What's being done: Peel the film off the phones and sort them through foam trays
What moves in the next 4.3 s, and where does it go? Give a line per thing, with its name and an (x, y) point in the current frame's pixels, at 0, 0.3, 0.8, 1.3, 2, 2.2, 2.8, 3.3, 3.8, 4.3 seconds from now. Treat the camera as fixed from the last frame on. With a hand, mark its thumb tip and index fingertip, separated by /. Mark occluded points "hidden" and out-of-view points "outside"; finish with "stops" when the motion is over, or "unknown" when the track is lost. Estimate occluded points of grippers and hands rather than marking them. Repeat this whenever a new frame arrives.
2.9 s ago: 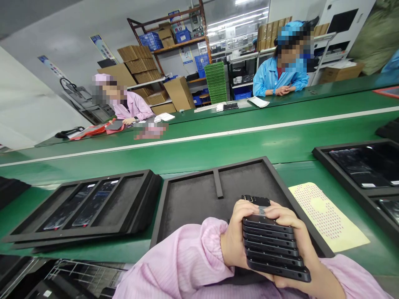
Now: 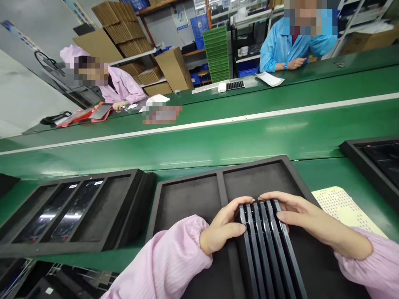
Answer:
stack of black phones: (269, 248) (271, 250) (270, 250) (270, 249) (269, 248) (269, 249) (269, 249) (269, 248) (269, 247) (278, 271)
left hand: (246, 233)/(253, 201) (252, 228)/(253, 199) (252, 241)/(251, 198) (256, 235)/(254, 203) (256, 238)/(254, 205) (258, 233)/(254, 203) (259, 223)/(253, 204) (259, 257)/(250, 188) (260, 253)/(249, 191) (271, 245)/(253, 194)
right hand: (271, 213)/(258, 201) (273, 215)/(258, 198) (275, 218)/(259, 196) (269, 218)/(260, 201) (271, 226)/(260, 203) (269, 222)/(260, 203) (266, 218)/(260, 202) (278, 239)/(259, 196) (276, 238)/(260, 198) (272, 235)/(263, 192)

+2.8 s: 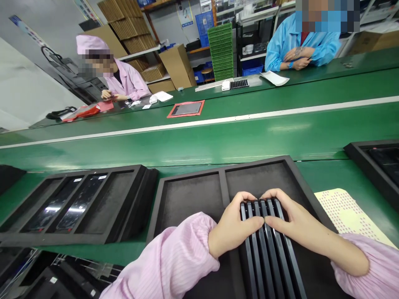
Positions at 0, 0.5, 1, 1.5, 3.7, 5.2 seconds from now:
stack of black phones: (270, 248) (270, 247) (270, 246) (279, 270) (263, 275) (257, 298)
left hand: (261, 222)/(255, 203) (261, 256)/(252, 187) (261, 251)/(251, 190) (273, 244)/(255, 193) (249, 291)/(246, 225) outside/(247, 246)
right hand: (268, 217)/(262, 201) (279, 239)/(261, 195) (277, 237)/(262, 197) (273, 234)/(265, 191) (266, 279)/(246, 195) outside

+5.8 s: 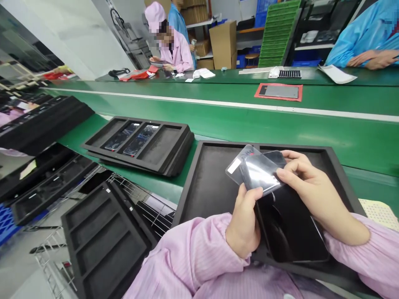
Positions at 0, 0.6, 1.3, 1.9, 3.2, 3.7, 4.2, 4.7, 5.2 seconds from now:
stack of black phones: (287, 212) (298, 231) (277, 208) (274, 206) (279, 212) (278, 204) (279, 221) (274, 207) (262, 207)
black phone with film: (287, 212) (280, 222) (277, 204) (290, 163) (296, 159) stops
black phone with film: hidden hidden hidden (265, 204) (279, 215) (280, 208) (269, 219) (273, 205) (312, 186)
left hand: (264, 187)/(261, 180) (271, 181)/(285, 194) (264, 177)/(279, 182) (258, 185)/(259, 189) (273, 184)/(271, 178) (257, 180)/(258, 173) (259, 177)/(271, 183) (254, 173)/(269, 177) (244, 179)/(247, 181)
right hand: (275, 169)/(285, 182) (293, 180)/(300, 195) (284, 183)/(294, 182) (286, 172)/(281, 157) (298, 224)/(274, 225) (271, 165)/(279, 177) (275, 169)/(284, 186) (276, 178)/(290, 186) (316, 166)/(302, 161)

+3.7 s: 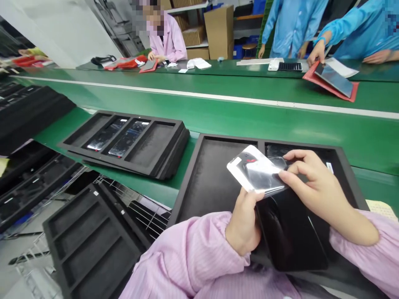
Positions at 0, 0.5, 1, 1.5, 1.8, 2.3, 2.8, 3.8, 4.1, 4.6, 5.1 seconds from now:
stack of black phones: (288, 218) (293, 241) (284, 220) (269, 219) (285, 223) (300, 220) (283, 208) (282, 224) (285, 234) (297, 236) (264, 200)
black phone with film: (288, 218) (282, 234) (286, 218) (327, 193) (305, 191) (314, 192) (325, 193) stops
black phone with film: hidden hidden hidden (265, 222) (287, 224) (303, 220) (284, 208) (283, 224) (284, 232) (301, 238) (318, 220)
left hand: (264, 189)/(263, 179) (266, 186)/(279, 192) (261, 181)/(277, 185) (248, 186)/(251, 189) (273, 205)/(271, 198) (294, 240)/(291, 204) (292, 204)/(278, 188) (268, 190)/(269, 183) (264, 190)/(277, 193) (267, 189)/(275, 194) (259, 183)/(257, 176)
right hand: (280, 172)/(287, 185) (287, 179)/(296, 197) (287, 187)/(302, 196) (329, 172)/(311, 165) (304, 208)/(285, 187) (296, 179)/(285, 186) (313, 249)/(284, 243) (277, 174)/(284, 186) (280, 178)/(293, 189) (315, 167)/(304, 173) (315, 175)/(311, 182)

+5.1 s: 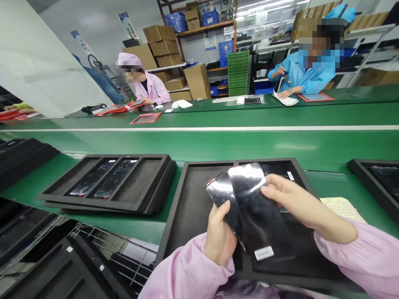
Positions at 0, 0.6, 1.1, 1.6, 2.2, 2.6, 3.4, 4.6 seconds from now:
stack of black phones: (236, 212) (247, 230) (256, 216) (243, 207) (248, 224) (250, 232) (256, 247) (166, 249)
black phone with film: (261, 216) (294, 249) stops
black phone with film: (228, 203) (245, 231) (257, 218) (244, 210) (250, 225) (247, 233) (251, 244) (210, 187)
left hand: (229, 198)/(229, 192) (238, 212)/(238, 206) (256, 235)/(256, 207) (246, 205)/(244, 193) (233, 198)/(236, 192) (236, 198)/(246, 200) (241, 209)/(247, 210) (150, 246)/(152, 223)
right hand: (258, 184)/(264, 189) (276, 202)/(270, 204) (251, 185)/(249, 195) (256, 222)/(249, 235) (241, 186)/(250, 196) (245, 191)/(252, 200) (249, 201)/(258, 214) (210, 197)/(201, 181)

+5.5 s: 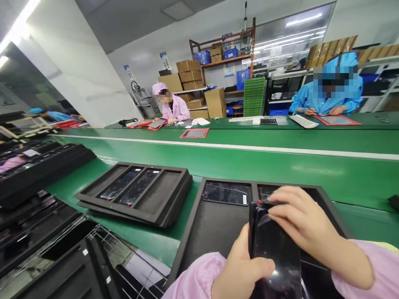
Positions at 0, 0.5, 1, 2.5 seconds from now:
stack of black phones: (276, 253) (258, 235) (259, 252) (173, 257)
black phone with film: (276, 253) (258, 235) (259, 252) hidden
left hand: (276, 269)/(269, 225) (258, 232)/(253, 213) (247, 220)/(249, 214) (171, 263)/(170, 232)
right hand: (277, 216)/(271, 222) (274, 273)/(253, 271) (257, 208)/(267, 220) unknown

